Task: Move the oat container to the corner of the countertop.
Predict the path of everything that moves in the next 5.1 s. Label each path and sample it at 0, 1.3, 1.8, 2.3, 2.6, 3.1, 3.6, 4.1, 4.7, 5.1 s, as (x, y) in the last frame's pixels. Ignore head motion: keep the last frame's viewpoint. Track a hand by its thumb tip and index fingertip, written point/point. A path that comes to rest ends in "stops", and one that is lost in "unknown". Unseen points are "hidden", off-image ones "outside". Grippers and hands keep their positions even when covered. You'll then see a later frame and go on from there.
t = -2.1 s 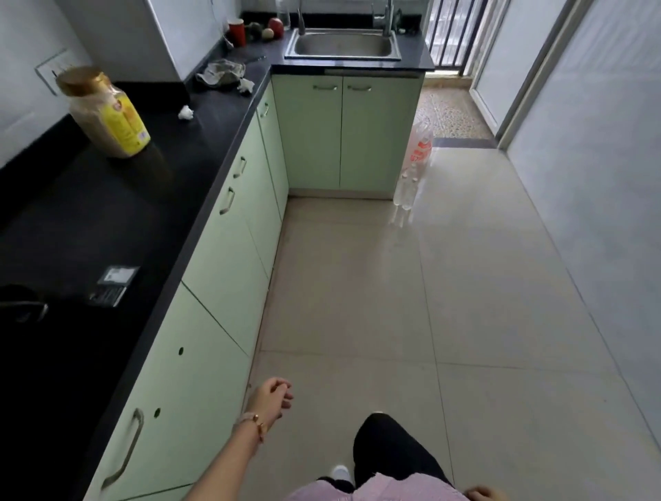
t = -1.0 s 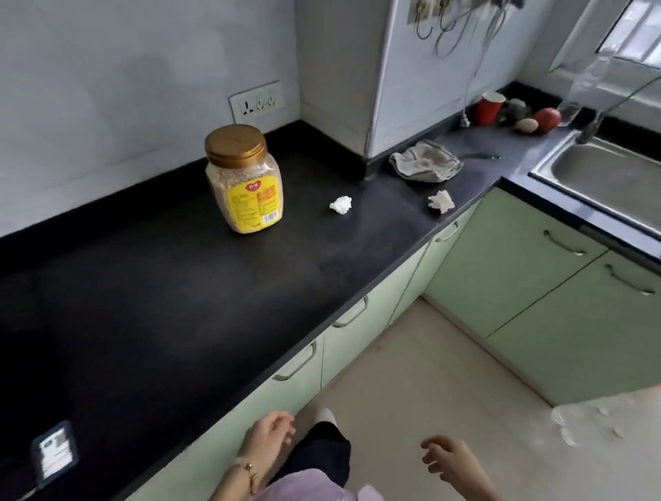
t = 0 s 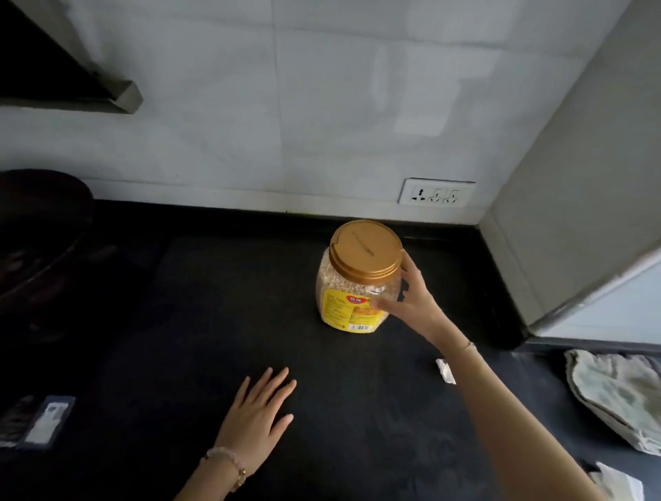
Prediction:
oat jar with gold lid and yellow label: (358, 281) (388, 294) (355, 388) outside outside outside outside outside outside outside
left hand: (287, 403)/(287, 398) (285, 419)/(292, 400) (215, 495)/(228, 483) unknown
right hand: (367, 304)/(393, 251) (380, 320)/(418, 277) (347, 449)/(385, 356) outside outside outside outside outside outside outside

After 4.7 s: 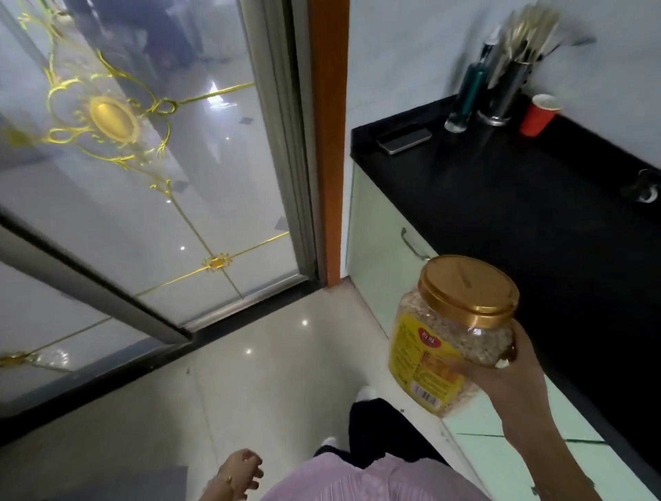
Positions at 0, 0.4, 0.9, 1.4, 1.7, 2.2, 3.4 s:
oat jar with gold lid and yellow label: (451, 337) (464, 207) (527, 131) (592, 116) (587, 113) (600, 106) (595, 107)
left hand: (255, 467)/(260, 475) (341, 249)/(349, 252) (437, 181)/(446, 168) (455, 175)/(459, 177) (456, 177)/(460, 180) (468, 156)/(458, 179) (465, 170)/(477, 162)
right hand: (441, 362)/(488, 306) (455, 224)/(499, 200) (514, 146)/(567, 145) (573, 132)/(639, 126) (573, 126)/(636, 117) (588, 127)/(637, 109) (538, 230)/(535, 224)

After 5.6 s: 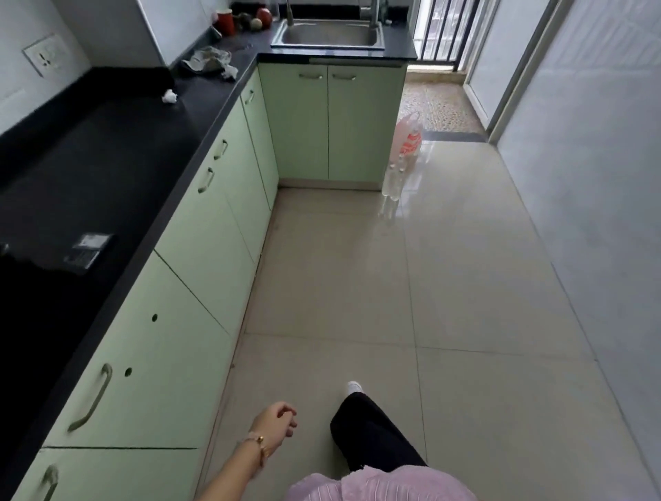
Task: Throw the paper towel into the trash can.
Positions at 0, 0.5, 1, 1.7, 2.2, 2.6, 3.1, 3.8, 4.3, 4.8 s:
crumpled white paper towel: (169, 97) (169, 97) (169, 97) (169, 97) (173, 96) (173, 101) (173, 91) (297, 108) (405, 130) (504, 154)
crumpled white paper towel: (229, 72) (229, 72) (229, 72) (229, 72) (232, 78) (229, 68) (208, 58) (240, 88) (334, 124) (429, 179)
right hand: outside (395, 262)/(389, 263) (369, 199)/(367, 200) (266, 92)/(261, 91) (232, 80)/(225, 79) (227, 69)/(221, 69) (204, 58)/(198, 56) (241, 92)/(239, 88) (337, 127)/(340, 122) (435, 179)/(443, 177)

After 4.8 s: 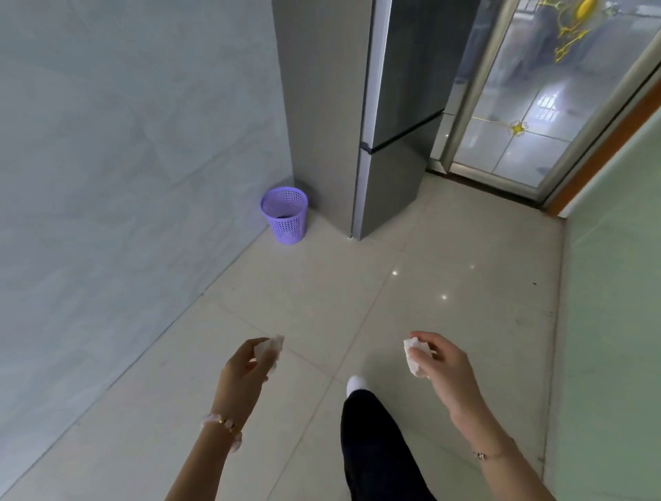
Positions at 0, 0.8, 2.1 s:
crumpled white paper towel: (268, 350) (263, 172) (272, 206)
crumpled white paper towel: (416, 356) (346, 171) (292, 202)
left hand: (279, 344)/(281, 348) (268, 163)/(271, 170) (268, 205)/(268, 210)
right hand: (410, 350)/(406, 339) (341, 168)/(338, 164) (303, 202)/(302, 204)

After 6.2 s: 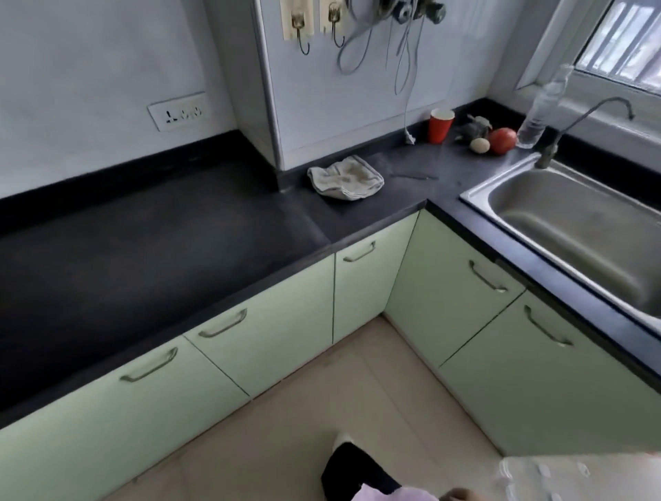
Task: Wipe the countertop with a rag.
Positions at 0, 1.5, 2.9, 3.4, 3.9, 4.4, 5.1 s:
grey cloth rag: (346, 179) (341, 157) (442, 165) (426, 160) (429, 157) (416, 161) (408, 160)

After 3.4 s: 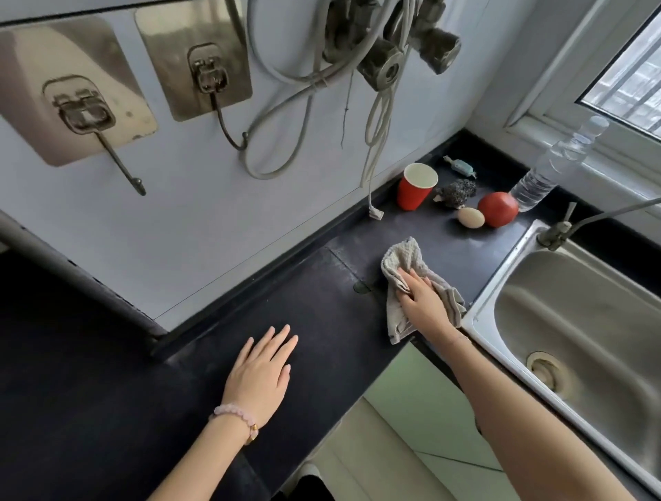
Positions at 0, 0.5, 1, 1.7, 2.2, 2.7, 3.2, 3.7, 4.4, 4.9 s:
grey cloth rag: (415, 288) (416, 277) (400, 290) (386, 286) (383, 299) (354, 299) (403, 262) (442, 286) (390, 320) (310, 337)
left hand: (283, 382)/(292, 348) (282, 369)/(286, 337) (274, 368)/(276, 338) (243, 387)/(242, 360) (245, 388)/(243, 354) (244, 382)/(242, 350) (244, 382)/(243, 351) (245, 385)/(244, 352) (242, 382)/(243, 349) (162, 478)/(164, 446)
right hand: (404, 288)/(395, 267) (398, 268)/(395, 260) (383, 281)/(383, 274) (369, 276)/(368, 265) (364, 294)/(360, 281) (332, 311)/(325, 296) (375, 259)/(370, 253) (420, 272)/(417, 265) (368, 316)/(360, 325) (269, 346)/(260, 329)

